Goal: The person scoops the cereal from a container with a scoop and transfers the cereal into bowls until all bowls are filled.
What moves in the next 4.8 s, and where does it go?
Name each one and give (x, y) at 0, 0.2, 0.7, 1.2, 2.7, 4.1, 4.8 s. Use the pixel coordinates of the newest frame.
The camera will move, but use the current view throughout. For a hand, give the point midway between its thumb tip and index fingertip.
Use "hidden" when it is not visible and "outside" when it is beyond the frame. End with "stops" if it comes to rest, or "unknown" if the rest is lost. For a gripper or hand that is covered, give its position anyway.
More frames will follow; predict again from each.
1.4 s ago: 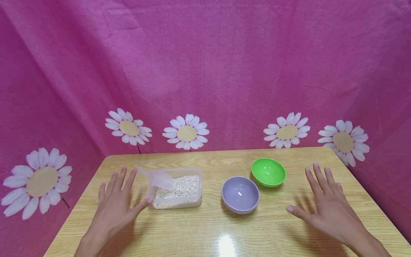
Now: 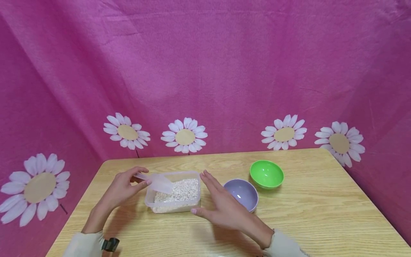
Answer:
translucent pink plastic scoop: (157, 183) (157, 183) (157, 186) (157, 188) (162, 188) (161, 179) (181, 174)
left hand: (155, 175) (155, 178) (154, 183) (154, 184) (160, 185) (155, 177) (174, 172)
right hand: (200, 187) (196, 188) (196, 187) (197, 186) (198, 186) (205, 181) (236, 180)

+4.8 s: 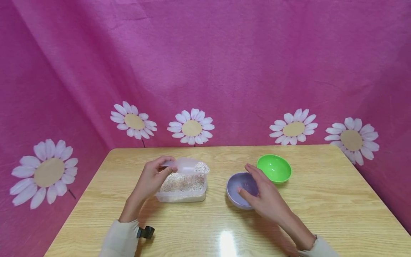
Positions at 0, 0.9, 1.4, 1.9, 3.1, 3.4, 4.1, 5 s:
translucent pink plastic scoop: (187, 166) (220, 170) (227, 176) (231, 180) (218, 171) (205, 168) (175, 165) (165, 175)
left hand: (180, 164) (213, 167) (221, 171) (225, 175) (211, 168) (197, 165) (169, 164) (161, 172)
right hand: (242, 174) (256, 183) (254, 188) (254, 189) (253, 182) (247, 177) (218, 177) (203, 182)

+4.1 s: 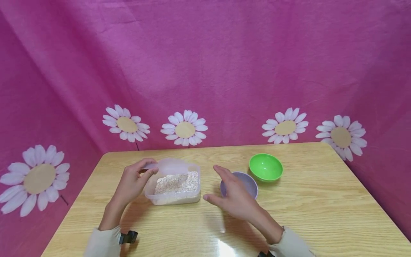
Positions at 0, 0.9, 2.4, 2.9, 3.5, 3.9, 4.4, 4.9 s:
translucent pink plastic scoop: (168, 167) (159, 177) (172, 184) (169, 180) (161, 175) (159, 172) (165, 168) (189, 166)
left hand: (163, 166) (155, 174) (172, 182) (167, 179) (157, 172) (154, 170) (160, 167) (182, 164)
right hand: (212, 177) (197, 183) (198, 180) (198, 180) (198, 179) (199, 177) (207, 172) (226, 172)

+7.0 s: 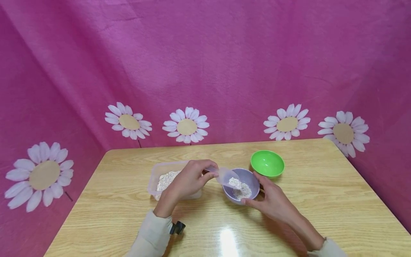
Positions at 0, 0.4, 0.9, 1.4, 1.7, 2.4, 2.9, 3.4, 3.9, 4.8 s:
translucent pink plastic scoop: (226, 177) (223, 173) (223, 174) (206, 167) (191, 164) (166, 168) (160, 174) (163, 181) (171, 181) (176, 181)
left hand: (220, 173) (218, 170) (216, 170) (197, 164) (184, 162) (161, 166) (156, 170) (161, 176) (169, 178) (174, 179)
right hand: (248, 182) (248, 182) (248, 181) (240, 173) (229, 171) (206, 176) (198, 178) stops

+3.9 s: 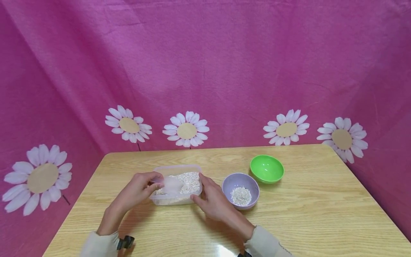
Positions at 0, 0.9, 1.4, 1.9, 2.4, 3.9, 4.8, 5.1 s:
translucent pink plastic scoop: (170, 185) (176, 184) (168, 179) (162, 173) (166, 171) (215, 171) (227, 183) (226, 179)
left hand: (168, 182) (174, 183) (165, 177) (157, 170) (161, 169) (209, 167) (221, 178) (221, 174)
right hand: (199, 181) (199, 181) (201, 177) (204, 175) (208, 175) (249, 179) (247, 186) (249, 186)

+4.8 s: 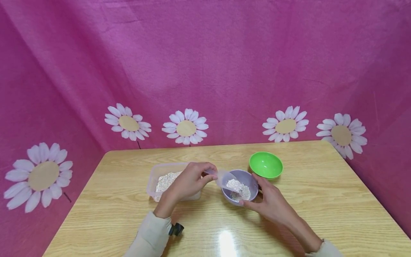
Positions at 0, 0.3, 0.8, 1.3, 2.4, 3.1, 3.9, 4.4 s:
translucent pink plastic scoop: (225, 180) (225, 176) (221, 175) (200, 165) (166, 171) (156, 179) (165, 183) (173, 183)
left hand: (219, 175) (220, 171) (216, 170) (194, 162) (160, 170) (153, 174) (163, 180) (171, 181)
right hand: (246, 183) (247, 183) (246, 183) (241, 176) (209, 177) (197, 180) stops

